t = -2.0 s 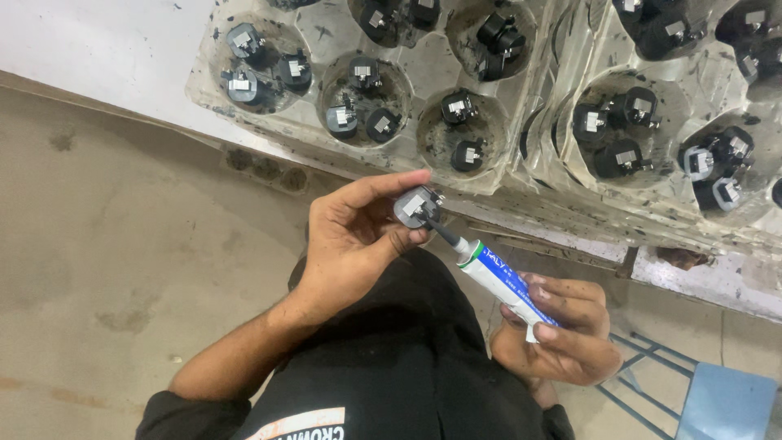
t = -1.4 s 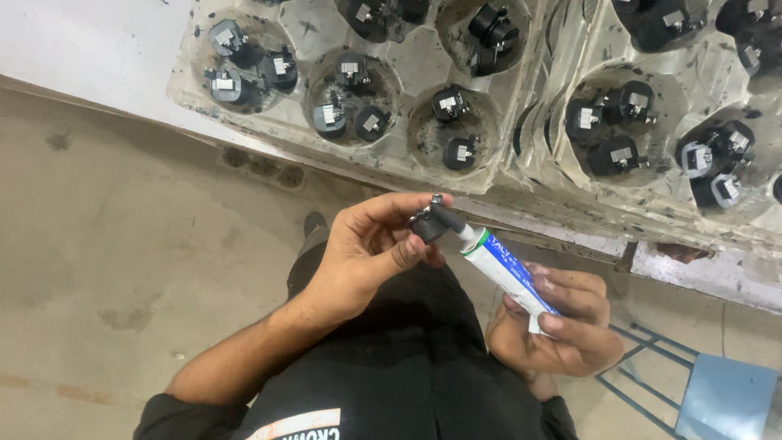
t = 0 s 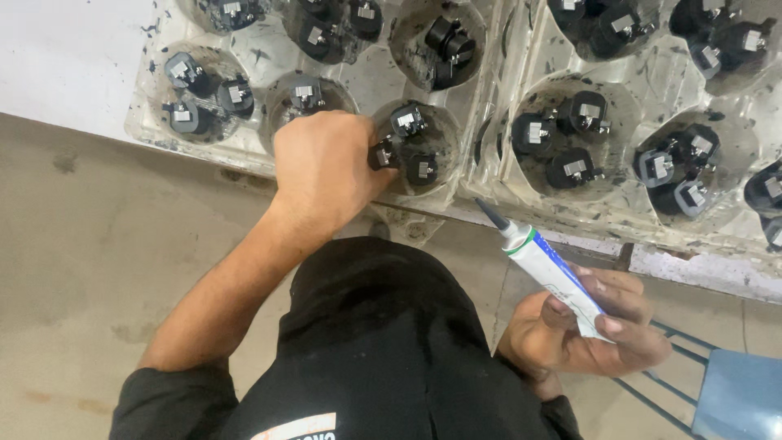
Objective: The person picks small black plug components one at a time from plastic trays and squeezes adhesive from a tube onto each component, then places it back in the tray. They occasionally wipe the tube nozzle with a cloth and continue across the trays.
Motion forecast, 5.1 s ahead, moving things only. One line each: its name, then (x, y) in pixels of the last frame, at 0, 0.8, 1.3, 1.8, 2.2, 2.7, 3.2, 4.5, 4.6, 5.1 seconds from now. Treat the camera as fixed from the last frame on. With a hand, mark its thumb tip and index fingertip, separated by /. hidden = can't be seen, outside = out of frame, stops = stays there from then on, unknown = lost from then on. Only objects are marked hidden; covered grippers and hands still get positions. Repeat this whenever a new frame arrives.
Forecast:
blue and white adhesive tube: (551, 271) (579, 271) (527, 255) (510, 274) (498, 278) (499, 278) (510, 267) (547, 277) (567, 282) (574, 281)
small black plug component: (423, 169) (439, 167) (388, 198) (400, 208) (407, 211) (406, 208) (416, 208) (402, 177) (412, 145) (434, 165)
left hand: (391, 173)/(366, 151) (421, 178)/(447, 141) (407, 211)/(388, 159) (411, 222)/(405, 179) (408, 229)/(411, 180) (412, 227)/(411, 176) (420, 231)/(423, 176) (408, 189)/(399, 139) (398, 167)/(408, 120) (424, 184)/(449, 148)
right hand: (564, 293)/(614, 320) (602, 300)/(643, 320) (534, 270)/(580, 269) (523, 276)/(573, 304) (499, 290)/(546, 312) (499, 291)/(550, 313) (524, 284)/(573, 312) (559, 290)/(614, 322) (574, 294)/(631, 327) (586, 305)/(639, 332)

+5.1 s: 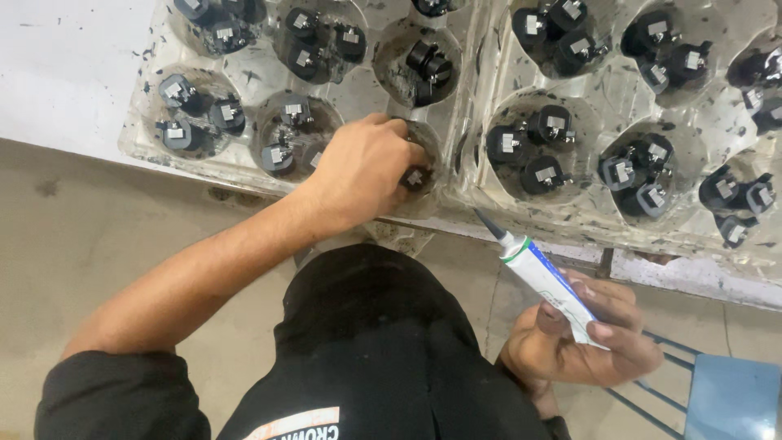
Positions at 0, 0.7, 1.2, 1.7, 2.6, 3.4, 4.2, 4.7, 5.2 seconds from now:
blue and white adhesive tube: (546, 279) (533, 277) (511, 262) (401, 311) (316, 375) (294, 342) (307, 334) (297, 322) (354, 353)
small black plug component: (422, 56) (393, 52) (366, 47) (306, 199) (228, 248) (210, 229) (213, 238) (208, 231) (256, 130)
left hand: (406, 195)/(428, 161) (413, 53)/(426, 40) (366, 83)/(359, 18) (306, 223)/(317, 177) (234, 266)/(256, 221) (222, 256)/(242, 200) (209, 261)/(270, 225) (201, 241)/(257, 219) (264, 160)/(277, 114)
right hand: (557, 299)/(606, 324) (544, 297)/(590, 324) (526, 282)/(563, 289) (404, 328)/(456, 346) (324, 390)/outside (297, 369)/(314, 400) (314, 351)/(336, 394) (300, 335)/(324, 381) (354, 372)/(381, 430)

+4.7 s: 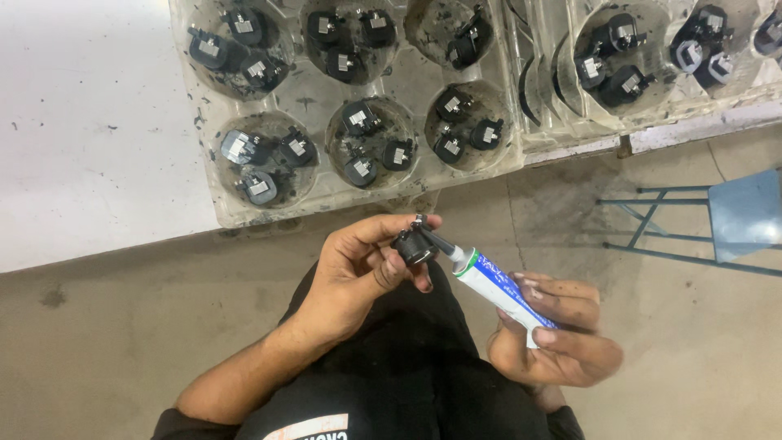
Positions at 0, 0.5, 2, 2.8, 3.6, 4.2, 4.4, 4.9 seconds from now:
blue and white adhesive tube: (499, 290) (560, 292) (540, 275) (483, 293) (458, 311) (462, 313) (466, 307) (468, 306)
small black plug component: (413, 246) (402, 141) hidden (431, 6) stops
small black plug component: (477, 32) (477, 32) (450, 16) (365, 240) (360, 261) (361, 257) (363, 258) (381, 274)
left hand: (398, 259)/(420, 221) (398, 167)/(399, 120) (455, 42)/(462, 6) (366, 252)/(363, 207) (360, 280)/(357, 227) (365, 275)/(358, 225) (371, 281)/(363, 231) (376, 296)/(382, 243)
right hand: (508, 298)/(559, 322) (576, 305)/(621, 337) (553, 291)/(589, 300) (497, 293)/(541, 317) (470, 318)/(513, 341) (465, 333)/(508, 343) (481, 317)/(521, 335) (485, 309)/(524, 331)

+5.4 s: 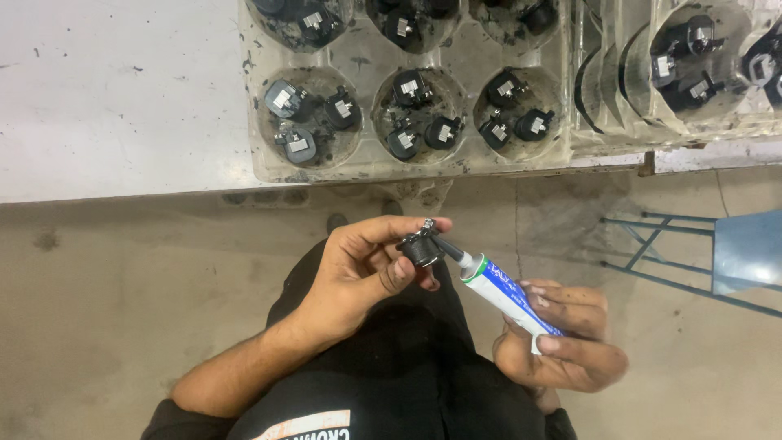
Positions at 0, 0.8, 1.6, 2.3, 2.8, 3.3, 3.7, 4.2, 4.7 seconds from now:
blue and white adhesive tube: (506, 295) (647, 300) (720, 282) (688, 258) (654, 280) (663, 286) (664, 287) (659, 281) (662, 279)
small black plug component: (420, 248) (539, 49) (528, 35) (520, 27) stops
small black plug component: (539, 16) (539, 16) (547, 12) (662, 220) (611, 223) (611, 225) (607, 222) (594, 214) (601, 234)
left hand: (408, 264)/(429, 225) (524, 73)/(517, 21) (526, 26)/(496, 4) (644, 242)/(633, 201) (593, 236)/(607, 190) (577, 244)/(616, 195) (575, 243)/(609, 189) (584, 240)/(596, 182) (591, 253)/(599, 210)
right hand: (513, 303)/(563, 329) (660, 315)/(705, 338) (732, 302)/(779, 314) (702, 270)/(731, 268) (664, 280)/(716, 306) (663, 289)/(720, 314) (670, 292)/(727, 314) (667, 290)/(720, 314) (674, 286)/(727, 314)

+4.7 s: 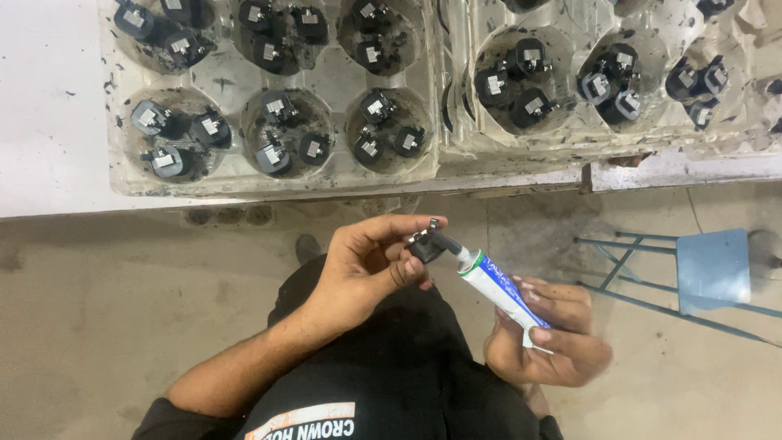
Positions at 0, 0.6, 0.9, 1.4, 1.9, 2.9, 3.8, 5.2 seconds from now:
blue and white adhesive tube: (499, 290) (504, 289) (519, 286) (526, 292) (480, 301) (627, 368) outside outside
small black plug component: (425, 244) (426, 244) (426, 235) (397, 31) (398, 37) (449, 36) stops
left hand: (422, 264)/(435, 222) (414, 255)/(436, 225) (424, 253)/(439, 209) (401, 55)/(391, 20) (394, 53)/(369, 23) (571, 334)/(585, 322) (746, 289)/(765, 285) (716, 149)/(698, 143)
right hand: (509, 296)/(551, 323) (512, 292)/(556, 316) (529, 293)/(574, 316) (535, 309)/(575, 327) (487, 319)/(524, 339) (629, 386)/(661, 410) outside outside

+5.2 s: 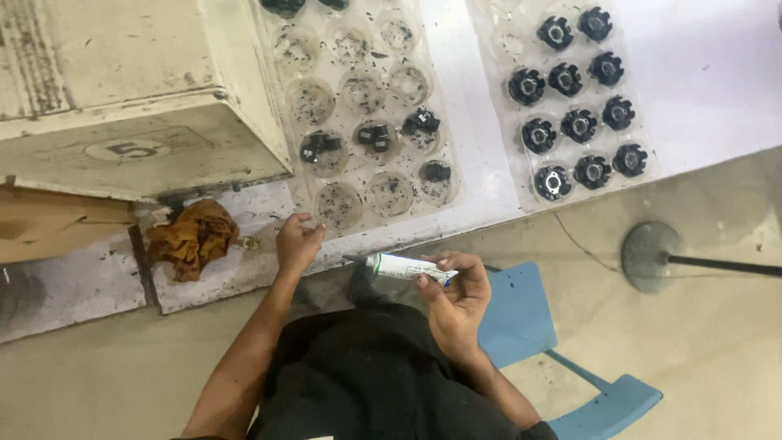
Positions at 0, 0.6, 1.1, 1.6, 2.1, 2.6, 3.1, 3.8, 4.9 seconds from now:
blue and white adhesive tube: (407, 268) (302, 323) outside outside outside outside outside outside outside
left hand: (325, 223)/(312, 216) (291, 295)/(284, 280) outside/(147, 435) outside outside outside outside outside outside
right hand: (422, 279)/(444, 269) (318, 325)/(333, 305) outside outside outside outside outside outside outside

